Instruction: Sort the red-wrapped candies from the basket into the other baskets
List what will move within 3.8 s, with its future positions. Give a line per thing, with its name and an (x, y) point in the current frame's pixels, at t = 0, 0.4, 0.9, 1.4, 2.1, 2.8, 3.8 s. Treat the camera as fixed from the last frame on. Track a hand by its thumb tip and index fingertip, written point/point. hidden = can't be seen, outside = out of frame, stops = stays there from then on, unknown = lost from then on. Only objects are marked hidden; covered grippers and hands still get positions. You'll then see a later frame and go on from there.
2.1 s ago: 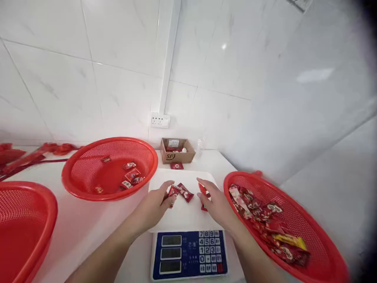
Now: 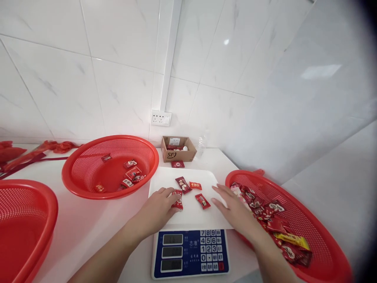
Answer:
left hand: (177, 206)/(182, 200) (173, 201)/(178, 193) (175, 204)/(180, 196) (174, 204)/(180, 196) (175, 205)/(179, 196) (176, 205)/(180, 197) (184, 205)/(188, 191)
right hand: (213, 197)/(211, 187) (253, 226)/(250, 219) (250, 226)/(237, 216) (238, 216)/(236, 199) (245, 206)/(243, 199) (248, 205)/(247, 202) (256, 186)/(257, 185)

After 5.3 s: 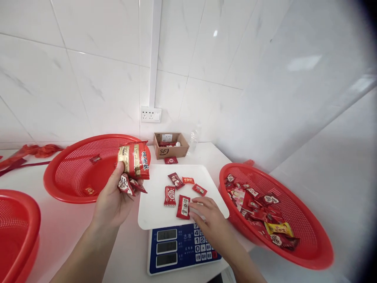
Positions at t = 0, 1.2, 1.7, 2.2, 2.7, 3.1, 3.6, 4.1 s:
small red candy: (200, 189) (200, 189) (200, 189) (200, 189) (200, 189) (194, 197) (198, 202) (198, 202)
red candy with white rectangular label: (184, 207) (185, 197) stops
red and gold snack packet: (134, 160) (151, 173) (186, 216) (214, 185) (202, 183) stops
bunch of dark red candies: (130, 186) (144, 200) (167, 240) (159, 218) (151, 223) (150, 224) (183, 234) (192, 241)
left hand: (123, 166)/(131, 164) (144, 173)/(152, 173) (184, 221)/(185, 221) (168, 198)/(173, 190) (158, 200)/(165, 194) (158, 200)/(164, 194) (190, 219)/(191, 225) (197, 231)/(199, 232)
right hand: (193, 211)/(187, 206) (184, 191)/(183, 181) (189, 223)/(177, 211) (215, 186)/(218, 179) (203, 195)/(202, 185) (194, 203)/(190, 194) (177, 268)/(168, 236) (179, 244)/(176, 248)

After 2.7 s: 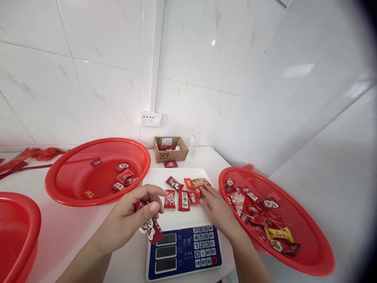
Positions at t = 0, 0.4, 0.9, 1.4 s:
small red candy: (193, 197) (193, 199) (197, 205) (197, 205)
bunch of dark red candies: (151, 225) (150, 225) (182, 236) (191, 244)
left hand: (158, 202)/(164, 196) (158, 201)/(164, 196) (189, 221)/(190, 227) (196, 233)/(198, 234)
right hand: (202, 199)/(201, 188) (193, 206)/(190, 197) (176, 269)/(167, 238) (178, 247)/(175, 251)

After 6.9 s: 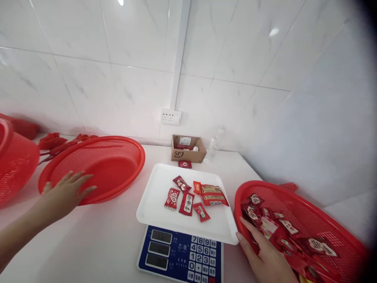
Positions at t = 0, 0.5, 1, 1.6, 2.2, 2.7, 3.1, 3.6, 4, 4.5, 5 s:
small red candy: (201, 212) (201, 212) (201, 212) (201, 212) (201, 212) (201, 212) (201, 212) (201, 212) (204, 216) (166, 189) (137, 182)
red candy with white rectangular label: (187, 204) (187, 204) (187, 204) (187, 204) (187, 204) (187, 204) (188, 192) (153, 186) (127, 181) stops
left hand: (84, 187)/(92, 186) (157, 196)/(158, 181) (166, 200)/(174, 201) (166, 191)/(175, 183) (165, 179)/(176, 173) (170, 192)/(174, 183) (181, 205)/(188, 206) (149, 176)/(151, 172) (197, 218)/(211, 215) (162, 191)/(162, 191) (185, 213)/(190, 190)

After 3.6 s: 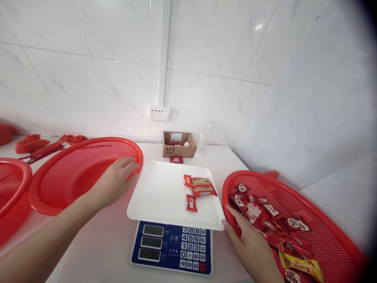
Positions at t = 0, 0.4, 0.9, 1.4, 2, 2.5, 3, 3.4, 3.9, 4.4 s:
orange-red candy with gold lettering: (187, 181) (187, 181) (187, 181) (187, 181) (167, 179) (146, 177) (134, 176) (146, 178) (146, 175) (155, 196)
small red candy: (191, 204) (193, 208) (156, 185) (127, 180) stops
red candy with white rectangular label: (143, 183) (117, 181) stops
red and gold snack packet: (203, 188) (203, 188) (203, 188) (203, 188) (210, 187) (157, 155) (111, 167) stops
left hand: (137, 174)/(140, 170) (187, 210)/(200, 206) (152, 187)/(152, 187) (174, 207)/(179, 184) (200, 193)/(208, 183) (155, 158)/(155, 165) (134, 172)/(133, 161) (145, 176)/(144, 157) (145, 175)/(154, 182) (157, 194)/(154, 212)

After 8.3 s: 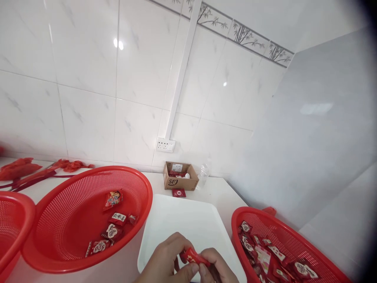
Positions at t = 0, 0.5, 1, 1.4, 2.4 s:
orange-red candy with gold lettering: (195, 258) (191, 268) (192, 255) (200, 266) (205, 274)
left hand: (193, 267)/(194, 263) (188, 271)/(186, 274) (199, 259)/(193, 254) (198, 271)/(194, 255) (197, 279)/(199, 264)

